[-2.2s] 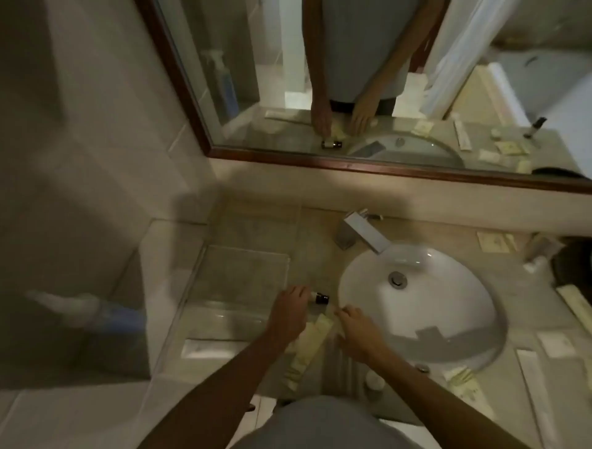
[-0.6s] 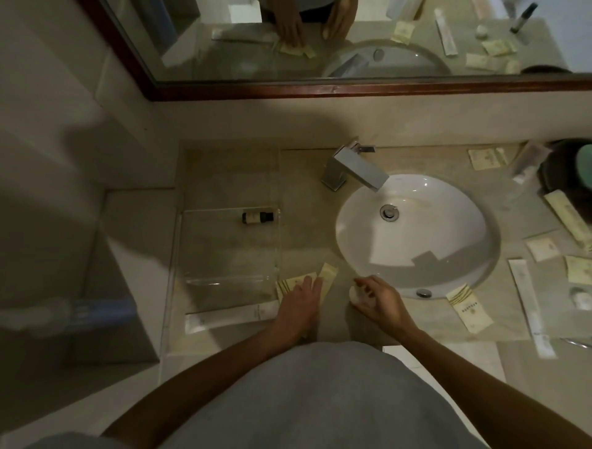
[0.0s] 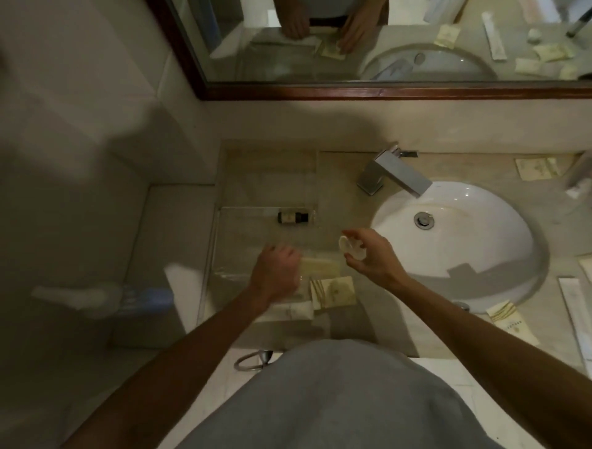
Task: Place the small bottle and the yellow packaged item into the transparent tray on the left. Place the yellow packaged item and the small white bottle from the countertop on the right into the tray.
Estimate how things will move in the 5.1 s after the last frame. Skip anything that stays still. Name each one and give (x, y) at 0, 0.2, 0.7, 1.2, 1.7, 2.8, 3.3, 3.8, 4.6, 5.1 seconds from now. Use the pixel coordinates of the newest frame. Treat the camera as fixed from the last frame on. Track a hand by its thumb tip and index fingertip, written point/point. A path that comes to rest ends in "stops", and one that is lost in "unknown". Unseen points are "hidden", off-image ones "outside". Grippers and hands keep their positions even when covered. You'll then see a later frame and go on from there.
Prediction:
long yellow packet: (305, 267) (267, 250) (257, 260) stops
small round white soap: (352, 246) (316, 249) (298, 259) (300, 258) hidden hidden hidden hidden hidden (303, 261)
long yellow packet: outside outside outside outside outside outside outside outside (590, 230) (556, 230)
razor in translucent wrapper: (580, 176) (580, 176) (580, 176) (580, 176) (580, 176) (580, 176) (580, 176) (580, 176) (563, 182) (551, 192)
left hand: (295, 268)/(295, 264) (258, 252)/(262, 247) (240, 275)/(252, 255) (246, 270)/(257, 255) (305, 272)/(308, 253) outside (588, 254)/outside (575, 244)/outside (563, 238)/(567, 223) (531, 243)/(539, 227)
right hand: (345, 258)/(344, 233) (313, 259)/(306, 242) (300, 259)/(296, 256) (305, 264)/(297, 244) (435, 286)/(430, 271) outside outside outside (578, 179)/(567, 168) (569, 205)/(567, 196)

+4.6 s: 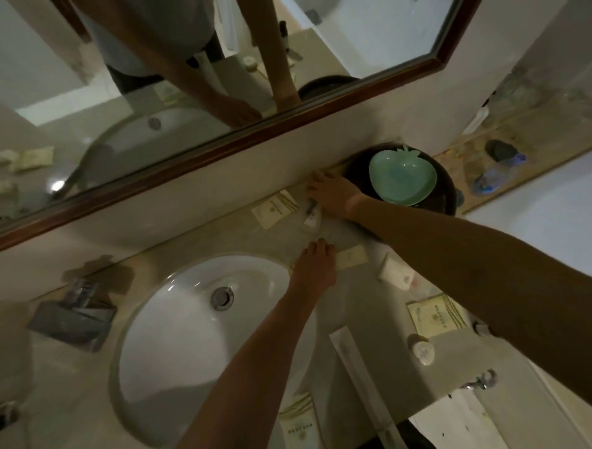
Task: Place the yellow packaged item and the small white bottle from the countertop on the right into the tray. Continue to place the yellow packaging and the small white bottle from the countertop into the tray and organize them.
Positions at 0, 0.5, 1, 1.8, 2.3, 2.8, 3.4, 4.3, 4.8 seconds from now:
long yellow packet: (340, 260) (276, 306) outside outside outside stops
razor in translucent wrapper: (314, 208) (261, 257) (25, 407) outside outside outside hidden hidden hidden
left hand: (327, 275)/(326, 257) (268, 323)/(271, 299) outside outside outside outside (242, 410)/(244, 368) (373, 347)/(376, 323) (385, 297)/(396, 267)
right hand: (319, 203)/(310, 193) (278, 268)/(278, 254) (50, 421)/(57, 399) outside outside outside (314, 395)/(311, 359) (414, 358)/(421, 330) (406, 369)/(415, 339)

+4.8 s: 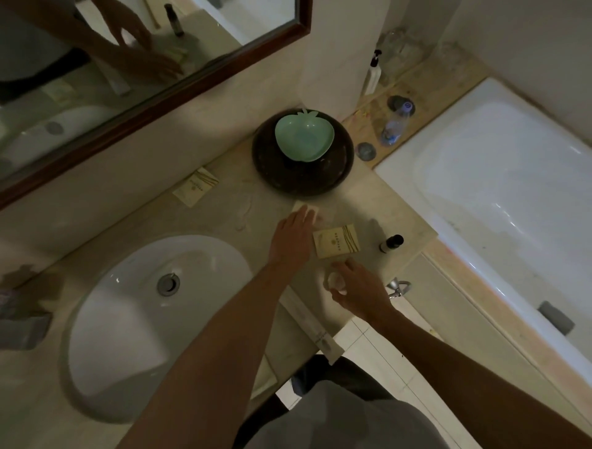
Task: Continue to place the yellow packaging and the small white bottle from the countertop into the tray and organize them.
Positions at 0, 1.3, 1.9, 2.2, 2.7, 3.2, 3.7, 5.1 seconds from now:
small square white sachet: (305, 211) outside outside outside outside outside outside hidden
small round white soap: (337, 281) outside outside outside outside stops
left hand: (305, 241)/(309, 213) outside outside outside outside outside outside (167, 391)/(187, 344)
right hand: (330, 293)/(334, 268) outside/(28, 438) outside outside outside outside outside (235, 358)/(231, 341)

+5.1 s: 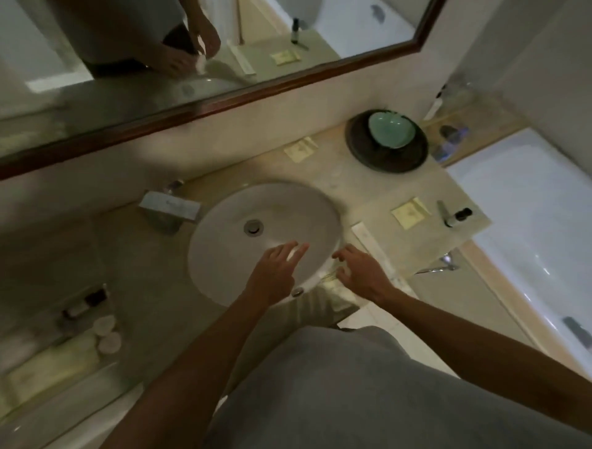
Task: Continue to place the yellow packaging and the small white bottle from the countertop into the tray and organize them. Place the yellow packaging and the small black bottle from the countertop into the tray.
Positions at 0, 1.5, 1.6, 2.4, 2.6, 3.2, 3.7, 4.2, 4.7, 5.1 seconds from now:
yellow striped sachet: (301, 149) (353, 195) (358, 195) (358, 193) (361, 192) (371, 200) (327, 226) (123, 318) (93, 341) (77, 352)
yellow striped sachet: (411, 213) (401, 194) (400, 194) (403, 185) (405, 178) hidden hidden hidden hidden hidden
small dark bottle with pale label: (458, 218) (458, 218) (458, 218) (458, 218) (458, 218) (407, 220) (361, 223) (171, 292) (94, 308) (89, 316)
left hand: (282, 282)/(303, 250) (357, 193)/(347, 180) (359, 200)/(364, 179) (354, 204)/(353, 185) (354, 204)/(352, 176) (361, 209)/(384, 183) (317, 234)/(329, 211) (126, 337)/(121, 298) (97, 365)/(87, 323) (66, 376)/(51, 355)
right hand: (337, 269)/(334, 257) (387, 214)/(399, 201) (386, 218)/(396, 200) (387, 212)/(399, 191) (390, 206)/(401, 181) (443, 217)/(444, 206) (365, 223)/(371, 223) (167, 301)/(176, 294) (95, 315)/(91, 304) (88, 315)/(90, 309)

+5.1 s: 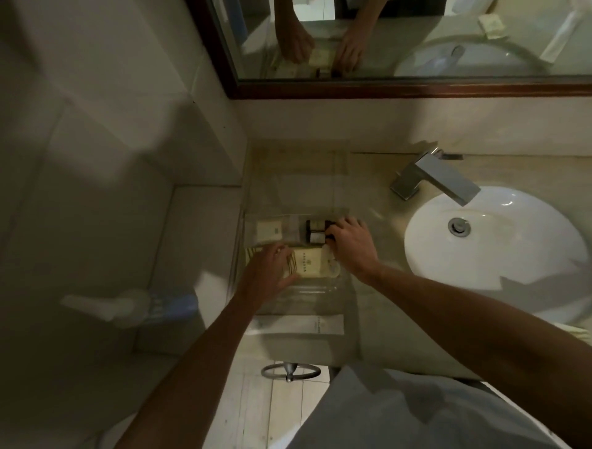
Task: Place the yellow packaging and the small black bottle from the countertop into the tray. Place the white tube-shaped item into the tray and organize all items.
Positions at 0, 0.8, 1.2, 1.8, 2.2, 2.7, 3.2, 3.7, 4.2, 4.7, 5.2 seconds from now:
yellow striped sachet: (575, 331) (575, 331) (578, 366) (466, 298) (293, 259) (275, 264) (265, 266) hidden hidden hidden hidden
long white packet: outside outside outside (500, 283) (354, 253) (300, 242) (302, 249) (302, 249) (287, 245) stops
long white packet: (296, 325) (296, 325) (296, 325) (296, 325) (296, 325) (296, 325) (298, 314) (295, 266) (288, 265) stops
left hand: (296, 276)/(289, 253) (443, 305)/(467, 280) (567, 345)/(581, 355) (458, 304)/(456, 280) (289, 273)/(284, 245) (269, 282)/(266, 257) (278, 315)/(278, 306) (264, 256)/(266, 245) (277, 272)/(275, 265) (278, 275)/(278, 259) (287, 275)/(274, 235)
right hand: (328, 239)/(328, 234) (493, 302)/(492, 290) outside (521, 305)/(530, 305) (376, 270)/(380, 266) (317, 255)/(321, 236) (319, 309)/(317, 300) (332, 253)/(335, 241) (319, 248)/(320, 242) (315, 274)/(316, 260) (305, 266)/(321, 237)

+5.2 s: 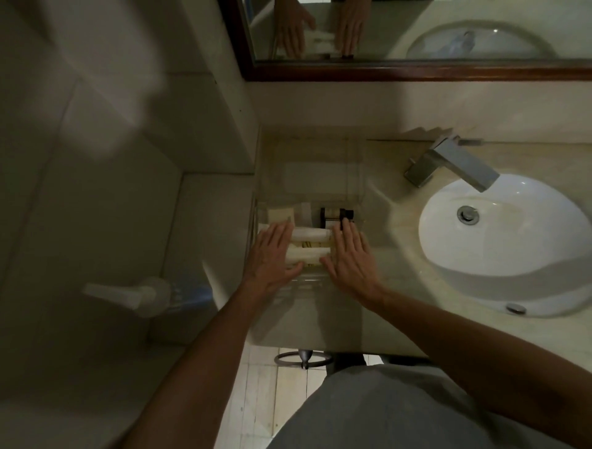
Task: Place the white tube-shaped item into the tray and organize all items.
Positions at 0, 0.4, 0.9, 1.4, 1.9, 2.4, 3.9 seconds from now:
transparent tray: (308, 242) (308, 242) (308, 242) (308, 244) (310, 234) (309, 232) (309, 172)
left hand: (304, 263)/(290, 223) (308, 261)/(284, 224) (305, 241)/(295, 218) (297, 283)/(277, 230) (291, 271)/(279, 218) (291, 269)/(281, 219) (287, 210)/(279, 186)
right hand: (323, 253)/(338, 225) (314, 256)/(334, 224) (327, 256)/(338, 227) (328, 281)/(352, 224) (329, 272)/(351, 217) (329, 269)/(351, 218) (331, 206)/(348, 182)

